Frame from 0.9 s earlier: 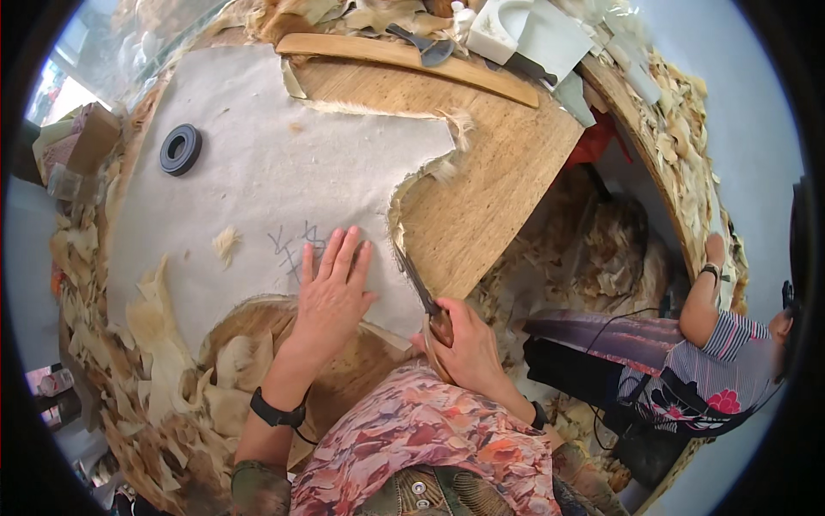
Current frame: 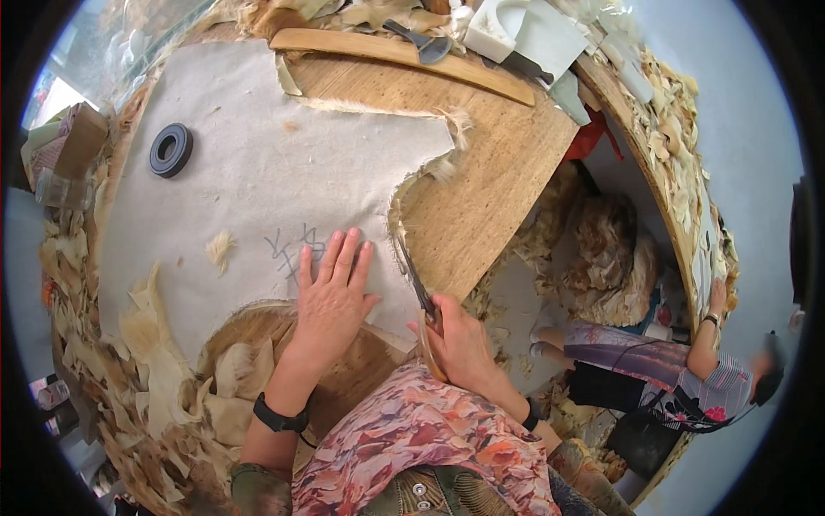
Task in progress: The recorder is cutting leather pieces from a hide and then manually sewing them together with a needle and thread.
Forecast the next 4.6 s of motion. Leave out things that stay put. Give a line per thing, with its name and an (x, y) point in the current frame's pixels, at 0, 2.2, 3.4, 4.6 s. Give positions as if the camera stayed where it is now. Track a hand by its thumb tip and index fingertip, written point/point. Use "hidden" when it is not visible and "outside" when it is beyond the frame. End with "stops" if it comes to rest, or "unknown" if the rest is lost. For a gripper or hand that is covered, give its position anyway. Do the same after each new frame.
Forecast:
scissors with brown handles: (424, 304) (423, 287) (509, 148) (499, 117)
right hand: (411, 326)/(435, 300) (407, 309)/(436, 283) (504, 164)/(511, 146) (388, 23)/(391, 10)

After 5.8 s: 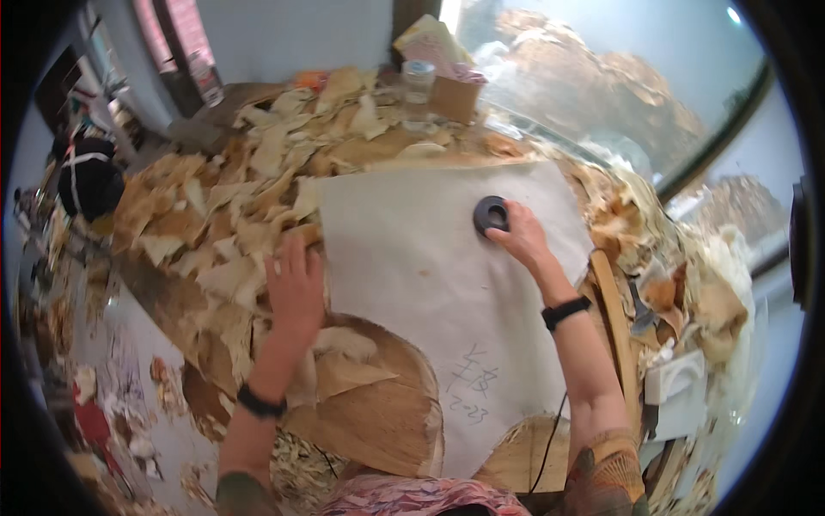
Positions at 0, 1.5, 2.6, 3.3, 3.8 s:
black ring weight: (492, 217) (585, 210) stops
grey-white pattern template: (451, 284) (460, 277) (565, 238) (683, 258) (683, 258)
large tan fur hide panel: (558, 417) (558, 417) (558, 417) (460, 290) (470, 286)
left hand: (311, 275)/(311, 254) (381, 378)/(386, 334) (393, 429)/(394, 401) (493, 443)/(511, 406) (541, 418)/(549, 364)
right hand: (489, 233)/(506, 205) (564, 227)/(563, 222) (662, 224)/(659, 216) (568, 392)/(579, 374) (558, 386)/(555, 388)

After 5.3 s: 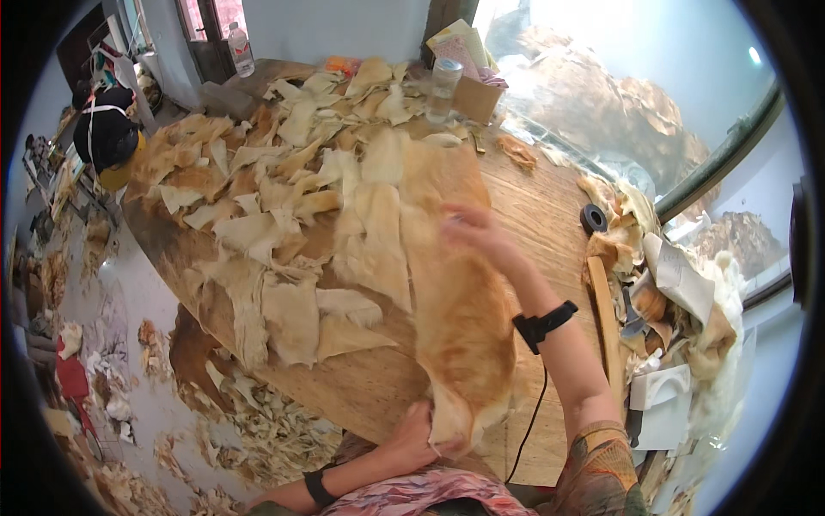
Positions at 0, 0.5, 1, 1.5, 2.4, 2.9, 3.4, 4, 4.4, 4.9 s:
large tan fur hide panel: (432, 271) (436, 272) (430, 300) (419, 361) (423, 362) (433, 364) (447, 361) (455, 366) (431, 364) (431, 365)
left hand: (461, 440)/(444, 412) (447, 425)/(435, 406) (272, 279)/(282, 268) (240, 302)/(229, 278) (425, 353)/(444, 325) (451, 332)/(463, 313) (456, 332)/(463, 325) (442, 351)/(454, 337) (298, 337)/(302, 286) (298, 334)/(307, 300)
right hand: (442, 229)/(445, 208) (480, 225)/(481, 221) (521, 343)/(514, 338) (554, 359)/(557, 351) (493, 301)/(493, 311) (481, 317)/(484, 317) (500, 343)/(502, 337) (509, 355)/(517, 338) (526, 344)/(548, 307) (531, 348)/(533, 329)

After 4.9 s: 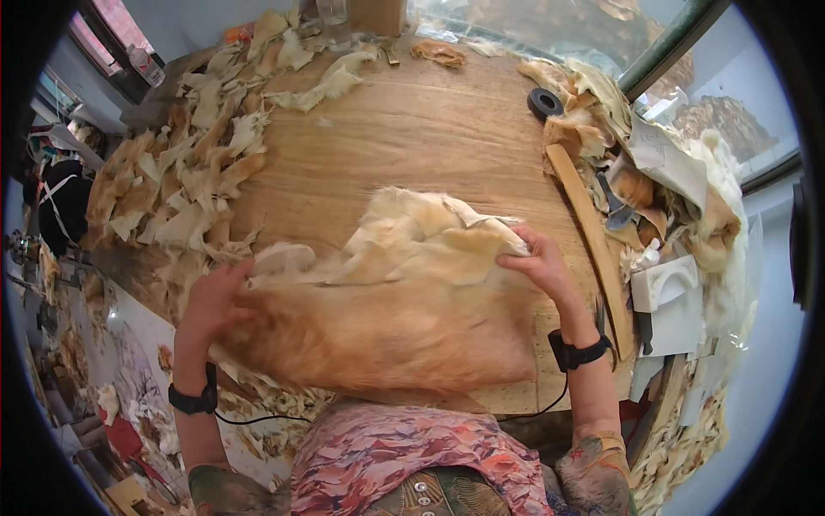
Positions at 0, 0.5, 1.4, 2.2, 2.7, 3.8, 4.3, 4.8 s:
large tan fur hide panel: (387, 303) (425, 108) (417, 230) (422, 211) (434, 200) (429, 200) (429, 200) (418, 197)
needle and thread: hidden hidden hidden hidden hidden hidden (411, 238) (444, 234)
left hand: (253, 307)/(250, 271) (182, 194)/(183, 165) (327, 286)/(335, 267) (383, 297)/(389, 274) (362, 287)/(374, 264) (379, 284)/(386, 263) (362, 238)/(365, 226) (368, 241)/(370, 230)
right hand: (497, 260)/(496, 238) (585, 220)/(594, 196) (517, 301)/(508, 289) (488, 283)/(488, 275) (508, 287)/(510, 276) (679, 251)/(679, 249) (417, 241)/(413, 242) (433, 240)/(433, 243)

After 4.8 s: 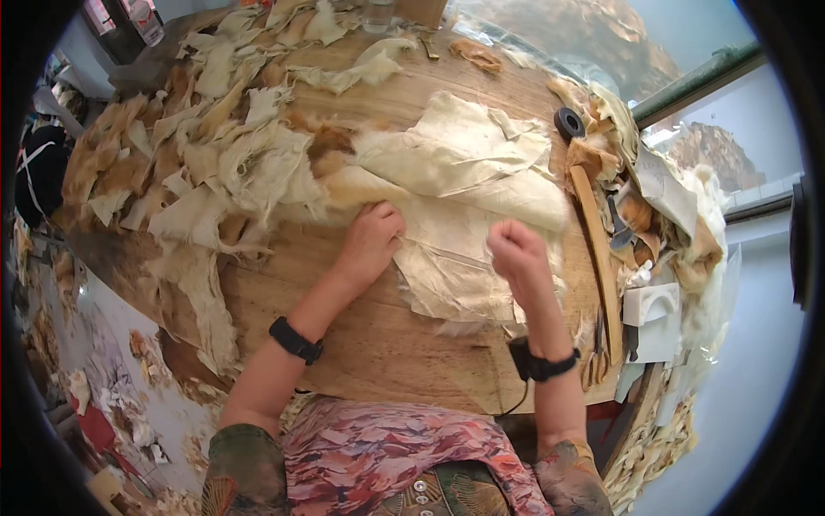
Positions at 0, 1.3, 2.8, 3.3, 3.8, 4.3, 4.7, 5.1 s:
large tan fur hide panel: (449, 200) (465, 207) (464, 198) stops
needle and thread: (490, 245) (579, 252) (412, 239) (412, 234) (412, 232) (408, 236) (405, 237) (401, 232)
right hand: (479, 250)/(477, 253) (581, 244)/(574, 238) (419, 249)/(431, 230) (424, 228)/(422, 222) (426, 225)/(423, 223) (413, 243)/(419, 231) (409, 242)/(405, 203) (414, 240)/(411, 228)

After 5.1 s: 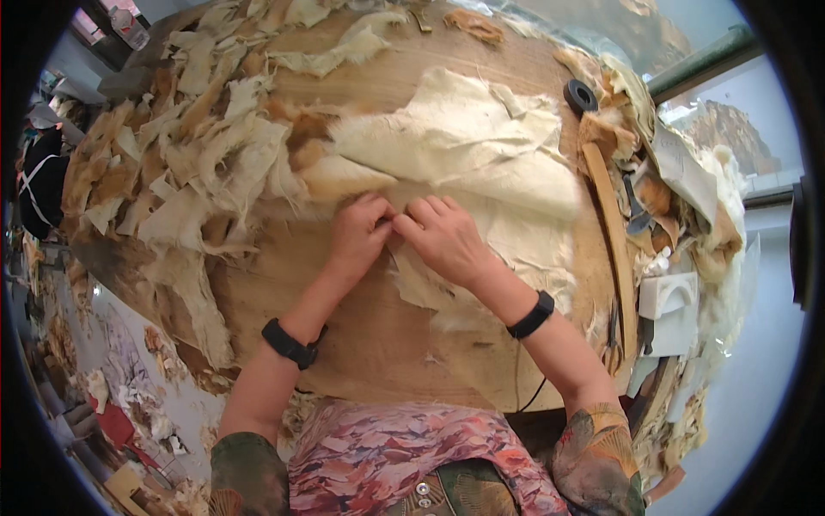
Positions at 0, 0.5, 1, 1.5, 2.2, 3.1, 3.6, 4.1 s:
needle and thread: (392, 223) (426, 217) (498, 232) (409, 221) (401, 233) (401, 228) (397, 226) (406, 178)
right hand: (407, 232)/(403, 219) (449, 193)/(446, 197) (503, 230)/(500, 224) (421, 221)/(419, 215) (406, 238)/(420, 220) (404, 236)/(414, 217) (408, 234)/(397, 202) (412, 189)/(417, 187)

